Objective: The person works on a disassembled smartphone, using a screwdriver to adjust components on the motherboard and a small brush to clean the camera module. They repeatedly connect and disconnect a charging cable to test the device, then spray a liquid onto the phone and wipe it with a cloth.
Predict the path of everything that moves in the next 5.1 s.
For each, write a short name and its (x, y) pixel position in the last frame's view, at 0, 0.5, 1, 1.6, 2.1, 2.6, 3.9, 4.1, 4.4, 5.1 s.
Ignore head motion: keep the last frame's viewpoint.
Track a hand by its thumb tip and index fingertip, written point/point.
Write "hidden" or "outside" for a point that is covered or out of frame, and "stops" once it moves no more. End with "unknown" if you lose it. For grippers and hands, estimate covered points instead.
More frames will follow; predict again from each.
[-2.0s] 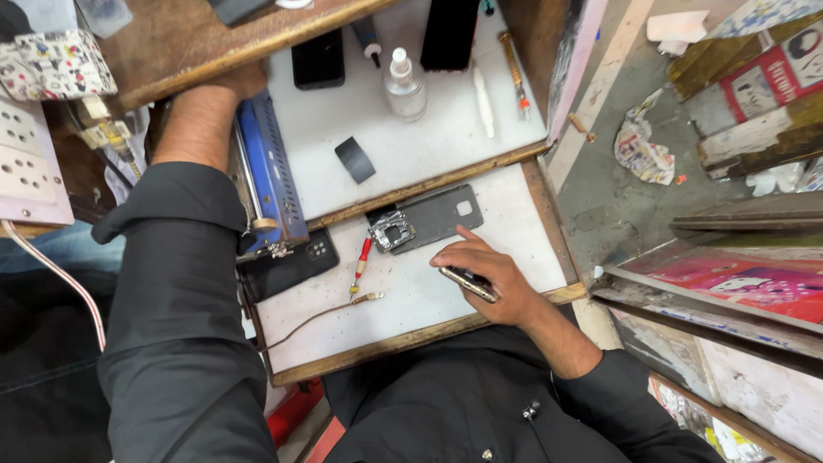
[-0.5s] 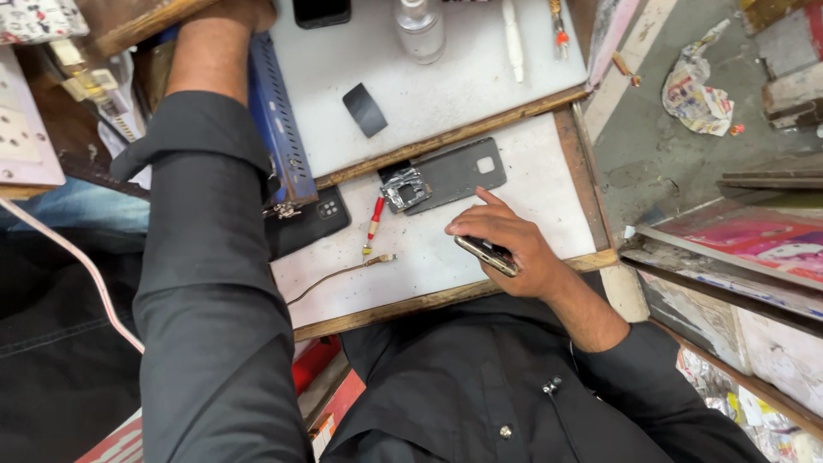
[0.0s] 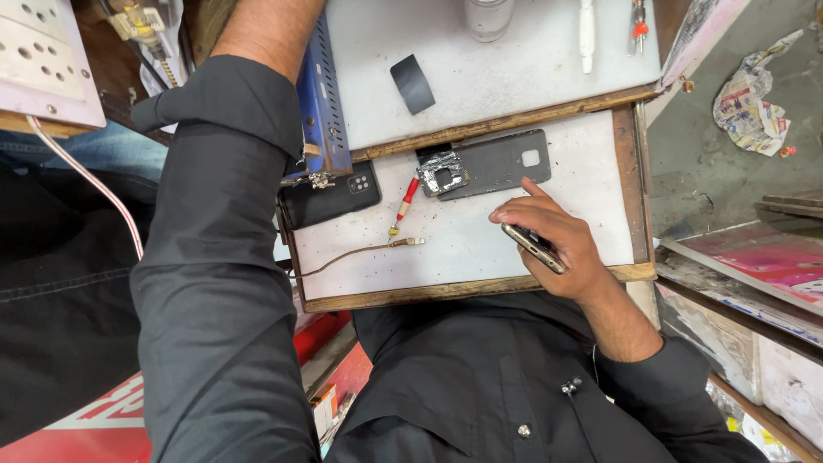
black smartphone with back removed: (534, 247) (523, 244) (525, 234) (509, 248) (502, 243) (503, 242) (508, 240) (509, 242) (512, 241) (518, 251)
right hand: (527, 243)/(499, 217) (525, 241)/(490, 214) (523, 239)/(494, 207) (506, 242)/(481, 217) (492, 239)/(475, 213) (490, 236)/(476, 211) (493, 235)/(480, 210) (491, 236)/(481, 210) (488, 238)/(485, 209) (494, 241)/(484, 215)

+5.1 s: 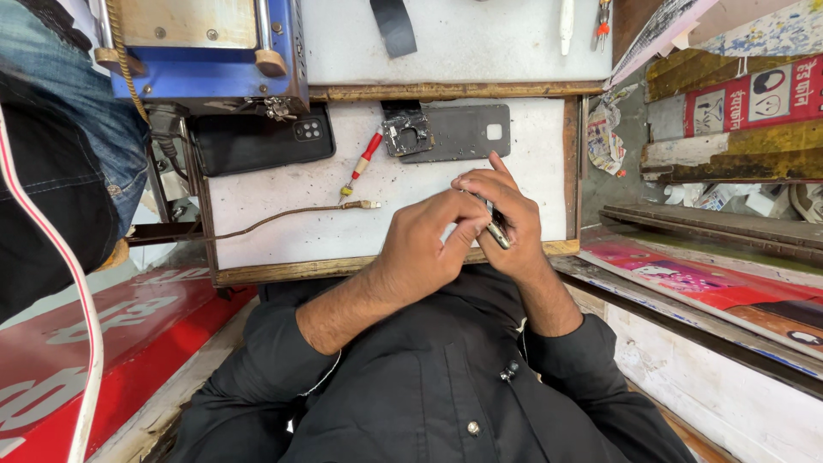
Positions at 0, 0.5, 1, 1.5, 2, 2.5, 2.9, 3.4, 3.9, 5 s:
black smartphone with back removed: (492, 224) (491, 221) (530, 188) (494, 224) (493, 227) (484, 223) (482, 221) (482, 221) (478, 218) (492, 215)
left hand: (483, 223)/(477, 217) (484, 230)/(484, 223) (425, 194)/(418, 188) (480, 232)/(473, 223) (485, 235)/(483, 223) (465, 234)/(477, 219) (468, 229)/(478, 215) (464, 224)/(474, 214) (465, 220)/(471, 211) (420, 52)/(426, 41)
right hand: (467, 212)/(463, 183) (469, 219)/(465, 187) (547, 200)/(549, 150) (481, 220)/(466, 190) (478, 220)/(463, 191) (468, 216)/(457, 186) (466, 218)/(455, 182) (467, 215)/(454, 182) (464, 213)/(455, 180) (493, 219)/(473, 180)

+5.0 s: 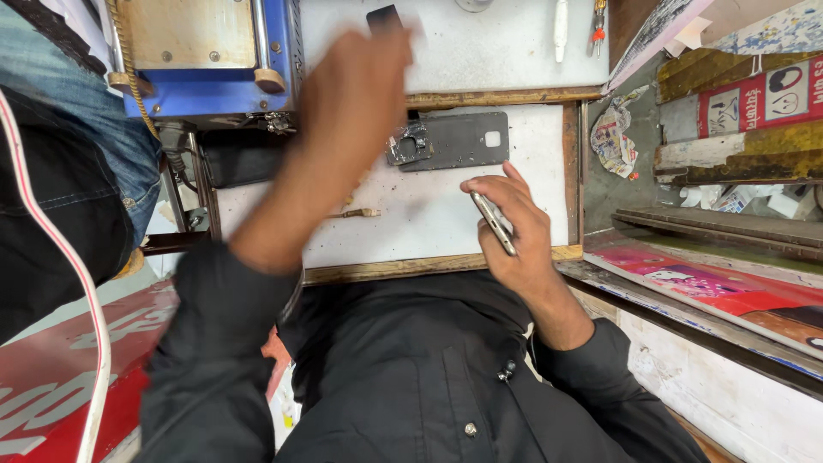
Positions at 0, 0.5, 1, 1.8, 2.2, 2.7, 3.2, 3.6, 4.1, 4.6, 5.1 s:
black smartphone with back removed: (492, 223) (550, 316) (544, 260) (469, 247) (479, 252) (465, 237) (467, 218) (476, 215) (462, 212) stops
brown charging cable: (345, 215) (345, 215) (345, 215) (345, 215) (345, 215) (268, 230) (282, 253) (294, 248) (296, 249) (287, 252) (289, 258)
right hand: (494, 226)/(472, 188) (537, 363)/(526, 352) (531, 295)/(509, 271) (478, 259)/(446, 216) (468, 246)/(452, 215) (486, 249)/(452, 234) (455, 227)/(440, 197) (543, 222)/(535, 196) (527, 231)/(521, 215) (518, 234)/(516, 220) (472, 241)/(463, 208)

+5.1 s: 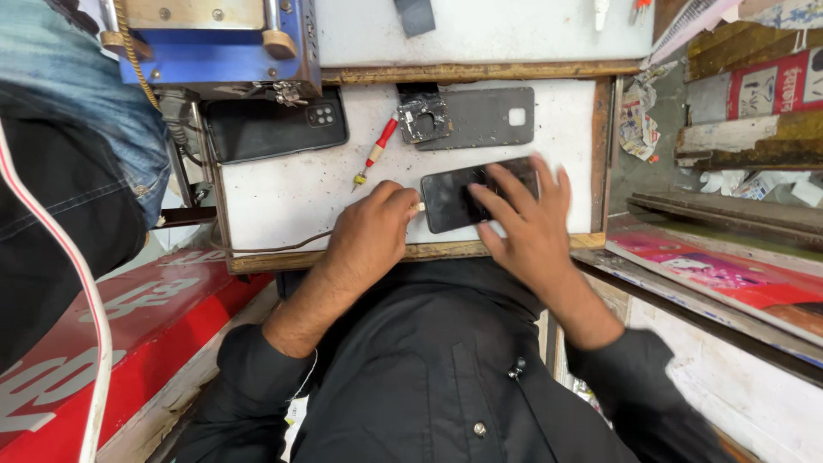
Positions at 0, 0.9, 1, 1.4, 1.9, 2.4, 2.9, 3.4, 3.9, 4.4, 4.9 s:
brown charging cable: (296, 246) (279, 235) (279, 234) (284, 229) (291, 231) (264, 238) (296, 225) stops
left hand: (413, 212)/(413, 201) (401, 211)/(401, 198) (402, 213)/(402, 199) (406, 212)/(404, 198) (408, 215)/(410, 202) (367, 220)/(365, 200) (349, 203)/(345, 184) (499, 180)/(517, 168) (365, 174)/(367, 156) (436, 236)/(452, 181) (425, 226)/(424, 183)
right hand: (487, 225)/(480, 190) (429, 206)/(440, 168) (429, 205)/(440, 168) (424, 206)/(437, 168) (429, 207)/(440, 173) (443, 236)/(437, 219) (510, 253)/(534, 191) (536, 230)/(561, 167) (508, 221)/(541, 164) (552, 207)/(548, 176) (528, 204)/(527, 174)

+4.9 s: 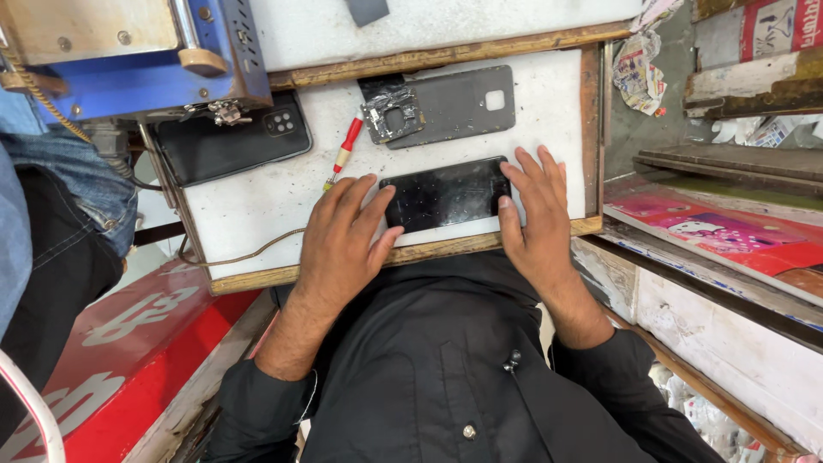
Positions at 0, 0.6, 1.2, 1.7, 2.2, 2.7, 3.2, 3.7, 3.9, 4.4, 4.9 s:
brown charging cable: (266, 246) (266, 246) (266, 246) (266, 246) (266, 246) (266, 246) (266, 246) (266, 246) (263, 226) (263, 247) (263, 247)
left hand: (398, 232)/(390, 189) (393, 243)/(392, 219) (393, 240)/(390, 190) (401, 240)/(401, 191) (460, 247)/(467, 208) (409, 221)/(404, 183) (410, 234)/(406, 198) (392, 214)/(393, 188) (369, 200)/(368, 185) (392, 211)/(388, 182) (394, 239)/(403, 177)
right hand: (505, 200)/(502, 168) (510, 212)/(517, 174) (526, 205)/(530, 180) (529, 204)/(523, 178) (531, 203)/(525, 177) (530, 204)/(523, 180) (530, 206)/(523, 181) (530, 206)/(524, 180) (530, 205)/(524, 179) (531, 201)/(530, 179) (489, 214)/(488, 187)

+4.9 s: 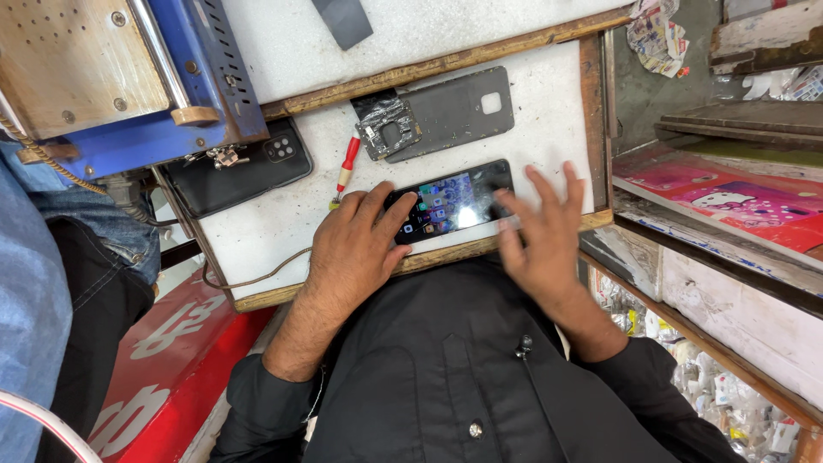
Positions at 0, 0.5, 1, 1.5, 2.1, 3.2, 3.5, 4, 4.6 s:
left hand: (408, 254)/(411, 194) (408, 255)/(411, 199) (408, 256)/(399, 202) (411, 255)/(400, 204) (410, 257)/(400, 204) (410, 258)/(398, 204) (408, 259)/(397, 204) (409, 256)/(398, 206) (412, 258)/(413, 198)
right hand: (501, 222)/(499, 195) (545, 205)/(553, 171) (459, 244)/(447, 179) (489, 244)/(455, 181) (483, 241)/(466, 185) (482, 243)/(470, 179) (484, 244)/(469, 180) (519, 223)/(511, 191) (521, 215)/(519, 193)

